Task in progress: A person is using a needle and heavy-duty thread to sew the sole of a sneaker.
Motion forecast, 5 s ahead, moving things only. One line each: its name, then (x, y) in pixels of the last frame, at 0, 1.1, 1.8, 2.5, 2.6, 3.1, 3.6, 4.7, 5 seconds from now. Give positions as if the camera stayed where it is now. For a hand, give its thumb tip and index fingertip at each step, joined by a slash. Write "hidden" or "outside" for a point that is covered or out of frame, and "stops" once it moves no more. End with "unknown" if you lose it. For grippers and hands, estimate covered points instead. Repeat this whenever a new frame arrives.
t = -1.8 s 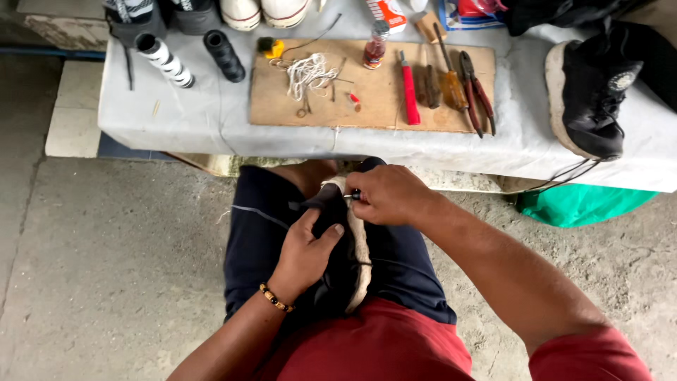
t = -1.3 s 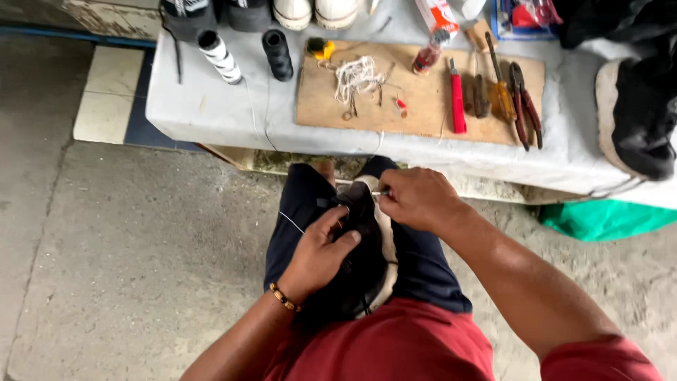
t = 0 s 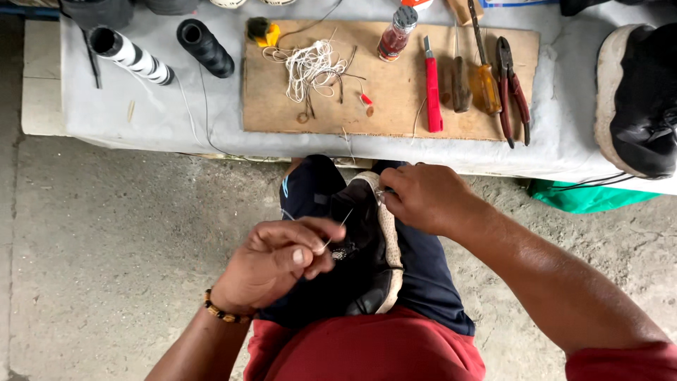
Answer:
stitching awl: (385, 190) (389, 191) (388, 191) (413, 177) (412, 181) (406, 199) (409, 194) (434, 213) (510, 224)
white sewing thread: (338, 229) hidden (294, 217) (394, 179) (299, 217) (393, 176) (313, 216) (407, 190) (447, 191)
left hand: (310, 254)/(320, 249) (345, 222)/(353, 218) (347, 219)/(357, 205) (343, 217)/(355, 202) (347, 223)/(358, 205) (333, 225)/(352, 206) (280, 223)/(283, 201) (341, 220)/(340, 199) (341, 221)/(340, 202)
right hand: (385, 193)/(381, 181) (389, 191)/(388, 189) (383, 192)/(390, 186) (379, 198)/(412, 181) (384, 192)/(383, 199) (376, 209)/(394, 195) (398, 198)/(397, 186) (429, 200)/(412, 202) (530, 223)/(501, 205)

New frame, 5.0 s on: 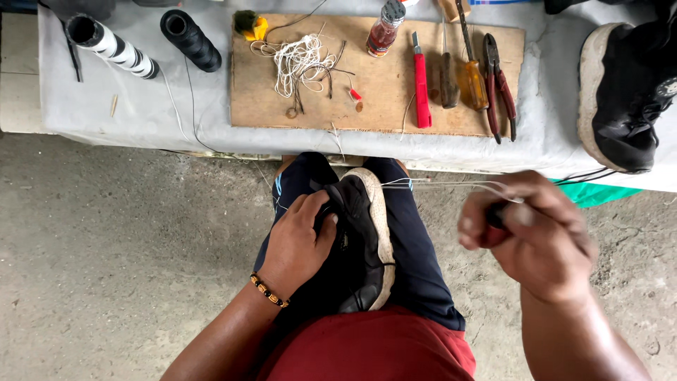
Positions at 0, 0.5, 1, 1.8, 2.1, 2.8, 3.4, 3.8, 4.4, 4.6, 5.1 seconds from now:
stitching awl: (495, 217) (512, 221) (398, 189) (418, 182) (425, 179) hidden hidden hidden (377, 194) (380, 194) (370, 196)
white sewing thread: (434, 184) (396, 190) (370, 187) (312, 205) (380, 187) (287, 214) stops
left hand: (330, 218)/(329, 199) (327, 218)/(328, 198) (330, 222)/(325, 218) (297, 212)/(274, 227) (331, 226)/(327, 205) (358, 234)/(351, 220) (358, 228)/(357, 218) (364, 225)/(366, 210) (355, 229)/(360, 215) stops
right hand: (514, 216)/(486, 198) (538, 231)/(501, 230) (393, 193)/(397, 215) (365, 197)/(391, 201) (401, 180)/(401, 177) (389, 202)/(374, 185) (393, 199)/(377, 187) (393, 195)/(376, 185) (387, 191)/(377, 193) (385, 192)/(374, 193) (382, 195)/(366, 186)

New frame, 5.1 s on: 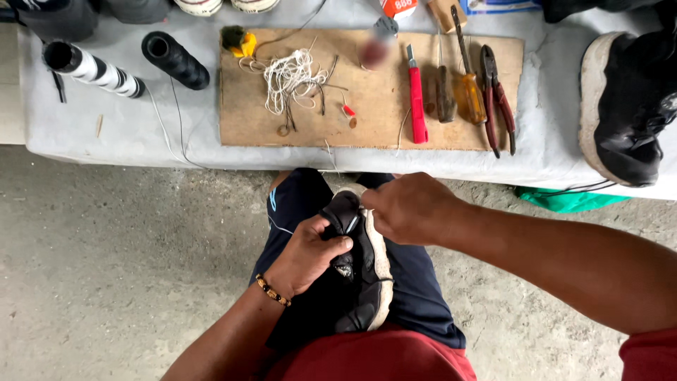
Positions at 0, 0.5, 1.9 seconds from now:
left hand: (351, 241)/(353, 226) (353, 246)/(356, 233) (333, 236)/(346, 233)
right hand: (377, 209)/(361, 200) (370, 210)/(361, 205) (363, 209)/(377, 211)

